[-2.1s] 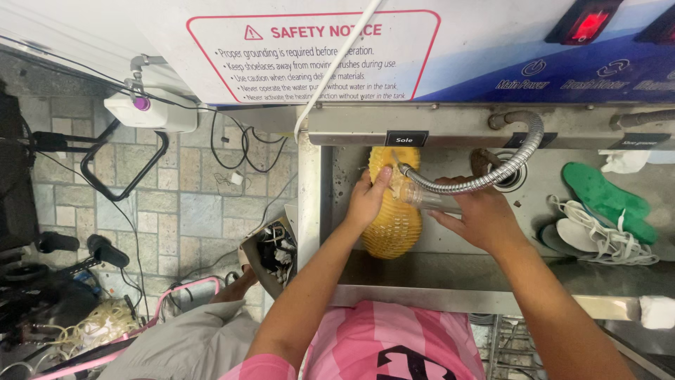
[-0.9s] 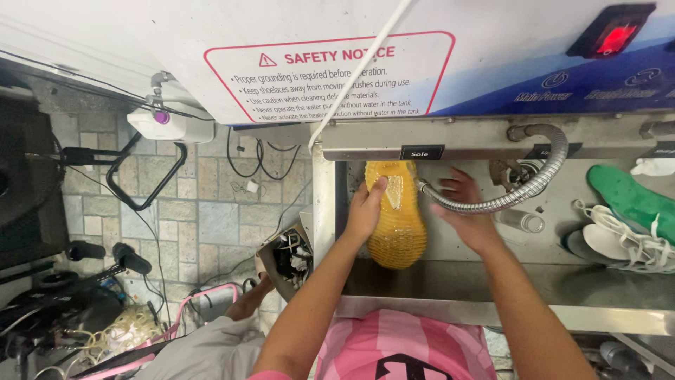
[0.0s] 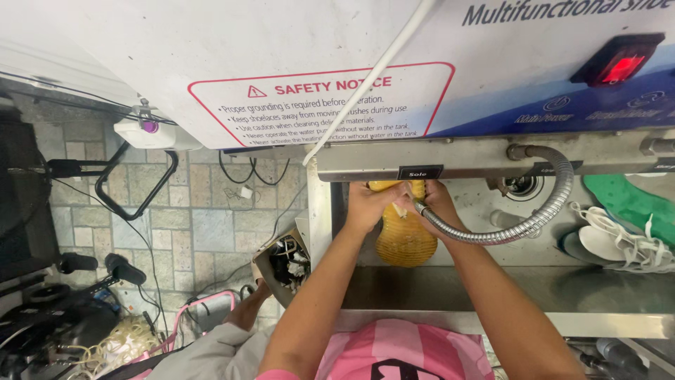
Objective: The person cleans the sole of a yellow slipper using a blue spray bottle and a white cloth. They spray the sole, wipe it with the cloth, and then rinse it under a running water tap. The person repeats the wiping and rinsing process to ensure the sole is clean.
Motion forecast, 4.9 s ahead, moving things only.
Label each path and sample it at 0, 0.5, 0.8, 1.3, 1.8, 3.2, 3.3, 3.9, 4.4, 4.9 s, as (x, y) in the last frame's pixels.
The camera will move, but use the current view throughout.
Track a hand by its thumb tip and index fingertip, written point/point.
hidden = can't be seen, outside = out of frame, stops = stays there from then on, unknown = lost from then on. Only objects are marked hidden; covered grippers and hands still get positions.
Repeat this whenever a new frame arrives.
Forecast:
yellow-soled shoe: (406, 224) (406, 220) (403, 209) (421, 225) (392, 258) (339, 297) stops
white sponge: outside outside outside outside outside (365, 258) (367, 263) (362, 248) (365, 258) (347, 271)
left hand: (401, 186)/(398, 174) (402, 189)/(400, 179) (408, 212)/(399, 181) (425, 270)/(384, 208) (392, 296)/(368, 238) (361, 315)/(315, 285) stops
right hand: (396, 198)/(399, 183) (399, 200)/(403, 177) (401, 217)/(409, 182) (415, 241)/(440, 201) (667, 325)/outside (370, 262)/(369, 248) (377, 268)/(375, 247) (370, 250)/(366, 231) (367, 255)/(371, 245) (362, 255)/(360, 259)

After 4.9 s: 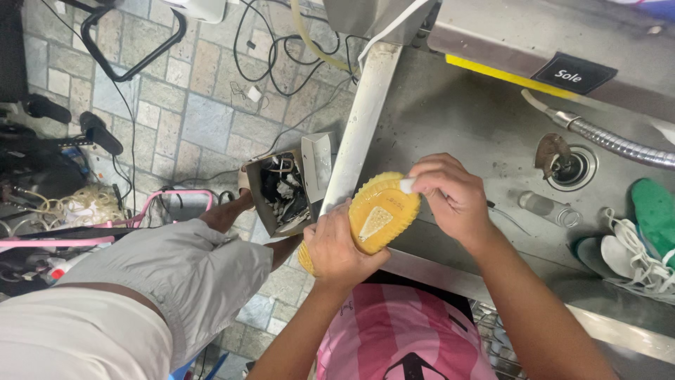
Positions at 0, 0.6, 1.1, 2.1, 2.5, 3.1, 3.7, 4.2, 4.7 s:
white sponge: (408, 186) (407, 179) (398, 180) (414, 183) (444, 206) (411, 201) (408, 180) (414, 200) (460, 168)
left hand: (383, 247)/(350, 201) (388, 247)/(353, 196) (390, 246)/(352, 195) (392, 248)/(360, 196) (391, 248)/(358, 196) (392, 248)/(358, 196) (393, 247)/(362, 196) (396, 253)/(366, 197) (395, 246)/(366, 198)
right hand: (417, 181)/(417, 183) (400, 172)/(404, 162) (401, 164)/(403, 160) (410, 171)/(412, 168) (433, 205)/(440, 187) (408, 191)/(409, 183) (404, 175)/(408, 168) (411, 198)/(412, 190) (449, 164)/(455, 157)

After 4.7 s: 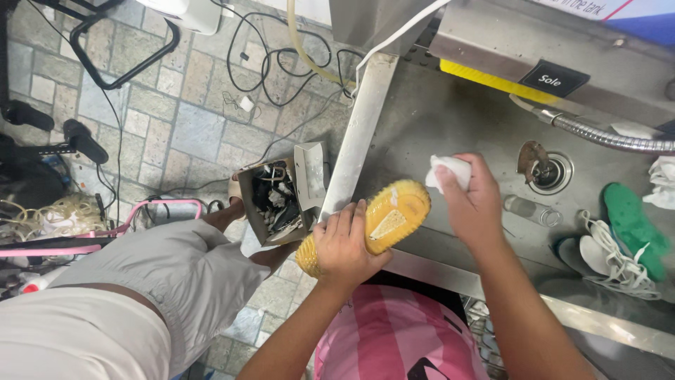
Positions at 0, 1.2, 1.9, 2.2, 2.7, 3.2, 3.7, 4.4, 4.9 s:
white sponge: (449, 172) (403, 221) (398, 212) (389, 203) (385, 191) (439, 223) (391, 200) (382, 222) (381, 225)
right hand: (439, 172)/(444, 166) (402, 220)/(402, 206) (393, 209)/(395, 199) (391, 203)/(391, 193) (388, 191)/(385, 183) (430, 230)/(442, 213) (383, 187)/(386, 178) (388, 209)/(387, 203) (386, 215)/(384, 209)

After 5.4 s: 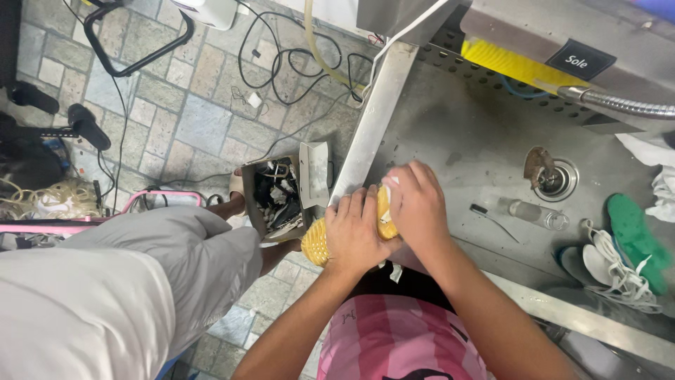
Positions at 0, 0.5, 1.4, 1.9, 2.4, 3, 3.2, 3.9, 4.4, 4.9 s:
yellow-soled shoe: (377, 216) (375, 213) (357, 215) (364, 224) (360, 221) (359, 215) (359, 213) (353, 207) stops
white sponge: (390, 187) (383, 184) (511, 157) stops
small toothbrush-style brush: (495, 222) (495, 222) (478, 211) (471, 205) (477, 193) outside outside (427, 168) (416, 171) (420, 163)
left hand: (399, 238)/(372, 187) (402, 234)/(370, 187) (371, 243)/(341, 200) (379, 254)/(345, 197) (376, 251)/(344, 200) (377, 236)/(343, 197) (376, 235)/(344, 190) (368, 237)/(337, 183) stops
right hand: (389, 179)/(393, 175) (381, 179)/(384, 173) (486, 224)/(487, 220) (467, 209)/(466, 205) (465, 194)/(467, 182) outside outside (425, 166)/(425, 163) (405, 170)/(410, 165) (411, 160)/(418, 155)

